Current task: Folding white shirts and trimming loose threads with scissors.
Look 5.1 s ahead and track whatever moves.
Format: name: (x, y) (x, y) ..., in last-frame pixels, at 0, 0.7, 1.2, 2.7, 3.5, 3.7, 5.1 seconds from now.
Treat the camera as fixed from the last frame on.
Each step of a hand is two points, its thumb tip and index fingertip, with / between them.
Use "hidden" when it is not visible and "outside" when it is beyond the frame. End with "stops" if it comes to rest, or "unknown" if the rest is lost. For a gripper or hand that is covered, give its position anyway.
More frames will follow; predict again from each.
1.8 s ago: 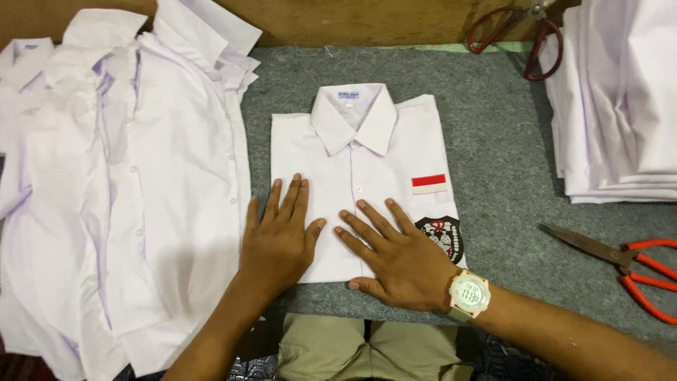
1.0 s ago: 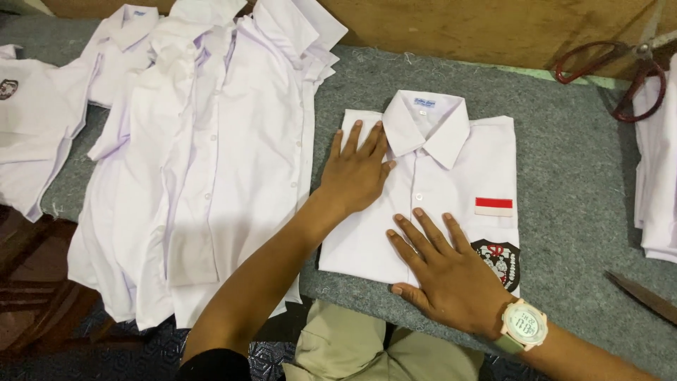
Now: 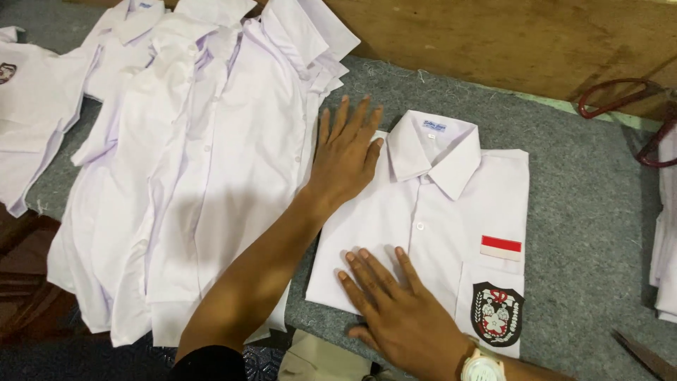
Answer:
left hand: (381, 144)/(383, 111) (524, 272)/(544, 224) (537, 267)/(548, 217) (530, 290)/(561, 251) (514, 193)/(518, 153) (490, 126)/(488, 86) (363, 134)/(353, 128)
right hand: (345, 334)/(338, 274) (344, 355)/(340, 294) (345, 354)/(341, 296) (348, 353)/(339, 295) (434, 312)/(439, 253) (491, 230)/(489, 211) (524, 158)/(529, 157)

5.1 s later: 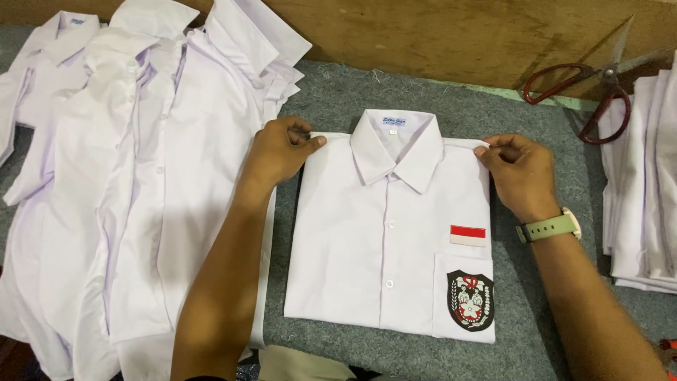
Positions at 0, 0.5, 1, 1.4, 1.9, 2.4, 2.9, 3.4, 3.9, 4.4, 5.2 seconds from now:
left hand: (322, 139)/(312, 134) (319, 145)/(311, 136) (324, 158)/(311, 138) (322, 138)/(315, 133) (317, 140)/(311, 130) (377, 167)/(385, 142) (377, 177)/(386, 163) (379, 159)/(366, 147) (367, 135)/(372, 127) (364, 130)/(367, 128) (380, 157)/(377, 124)
right hand: (478, 148)/(483, 147) (476, 159)/(487, 148) (474, 166)/(482, 174) (482, 146)/(477, 162) (482, 151)/(484, 160) (472, 150)/(474, 136) (405, 183)/(402, 168) (400, 182)/(406, 173) (410, 147)/(420, 151) (426, 150)/(418, 135) (413, 165)/(417, 132)

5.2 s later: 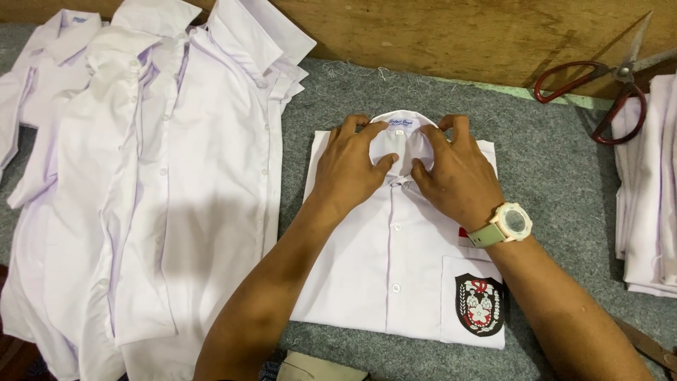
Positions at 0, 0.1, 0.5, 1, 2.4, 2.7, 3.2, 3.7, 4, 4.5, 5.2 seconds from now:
left hand: (386, 158)/(383, 124) (385, 162)/(383, 125) (384, 164)/(384, 139) (374, 176)/(379, 170) (355, 171)/(346, 126) (366, 177)/(344, 132) (377, 181)/(359, 121) (377, 182)/(359, 117) (372, 174)/(347, 121) (402, 178)/(406, 166) (399, 174)/(405, 170)
right hand: (420, 167)/(425, 133) (416, 168)/(426, 133) (421, 166)/(424, 132) (394, 185)/(395, 174) (395, 177)/(389, 153) (399, 173)/(393, 161) (397, 173)/(390, 162) (399, 176)/(391, 158) (444, 144)/(448, 123) (435, 167)/(450, 136) (437, 177)/(444, 139)

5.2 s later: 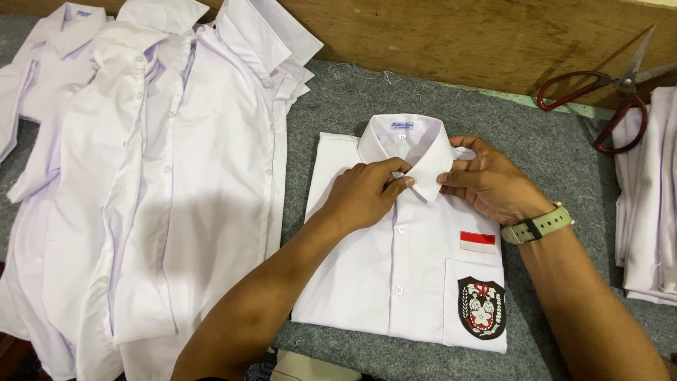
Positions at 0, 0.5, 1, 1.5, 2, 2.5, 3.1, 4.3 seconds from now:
left hand: (405, 179)/(411, 175) (374, 151)/(376, 129) (326, 143)/(325, 132) (325, 140)/(322, 122) (404, 213)/(402, 152) (397, 204)/(390, 141) (403, 206)/(389, 139) (384, 202)/(383, 199)
right hand: (442, 182)/(448, 145) (438, 175)/(460, 130) (409, 183)/(409, 173) (412, 179)/(415, 159) (419, 189)/(419, 156) (406, 189)/(415, 176) (409, 184)/(411, 174) (408, 180)/(412, 173)

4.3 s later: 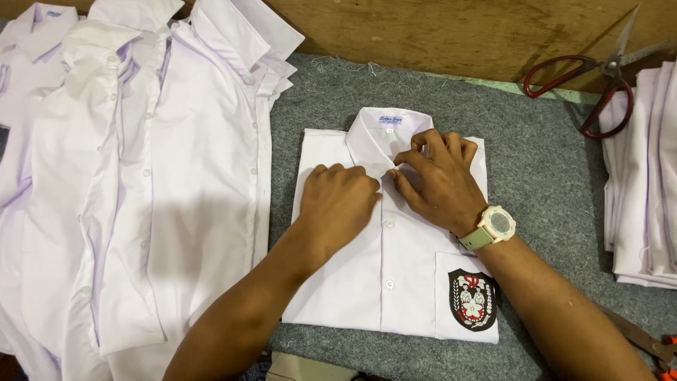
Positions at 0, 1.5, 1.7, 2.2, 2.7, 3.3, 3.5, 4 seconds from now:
left hand: (371, 196)/(371, 193) (293, 117)/(291, 146) (286, 131)/(291, 130) (310, 143)/(299, 140) (315, 135)/(305, 136) (307, 134)/(303, 136) (304, 139)/(302, 140) (314, 137)/(300, 125)
right hand: (395, 173)/(400, 166) (444, 141)/(445, 128) (467, 129)/(473, 123) (459, 136)/(469, 136) (456, 134)/(468, 141) (471, 123)/(475, 137) (464, 132)/(473, 143) (431, 149)/(438, 146)

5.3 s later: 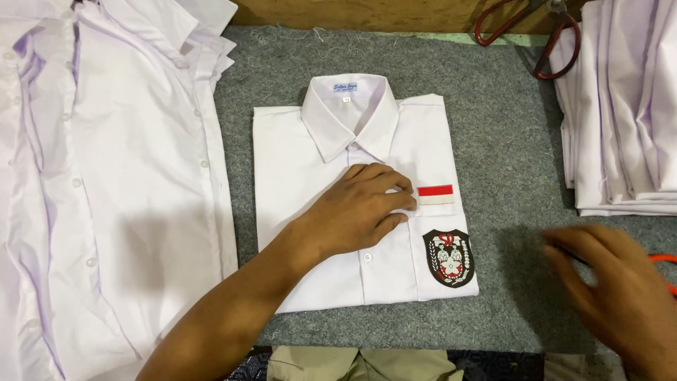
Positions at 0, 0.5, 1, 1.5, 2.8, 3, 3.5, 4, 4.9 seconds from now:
orange-handled scissors: (658, 261) (632, 275) (630, 277) (607, 306) (513, 247) (507, 242) (502, 236) (499, 234) (520, 245)
left hand: (402, 218)/(411, 209) (403, 209)/(403, 212) (407, 213)/(408, 211) (406, 208)/(407, 209) (406, 214)/(409, 216) (406, 214)/(408, 216) (406, 212)/(408, 214) (407, 209)/(407, 214) (367, 164)/(373, 161)
right hand: (546, 253)/(540, 231) (631, 312)/(644, 279) (646, 311)/(647, 271) (609, 337)/(629, 297) (536, 276)/(518, 230) (529, 268)/(509, 225) (526, 262)/(508, 222) (521, 257)/(502, 218) (550, 270)/(545, 221)

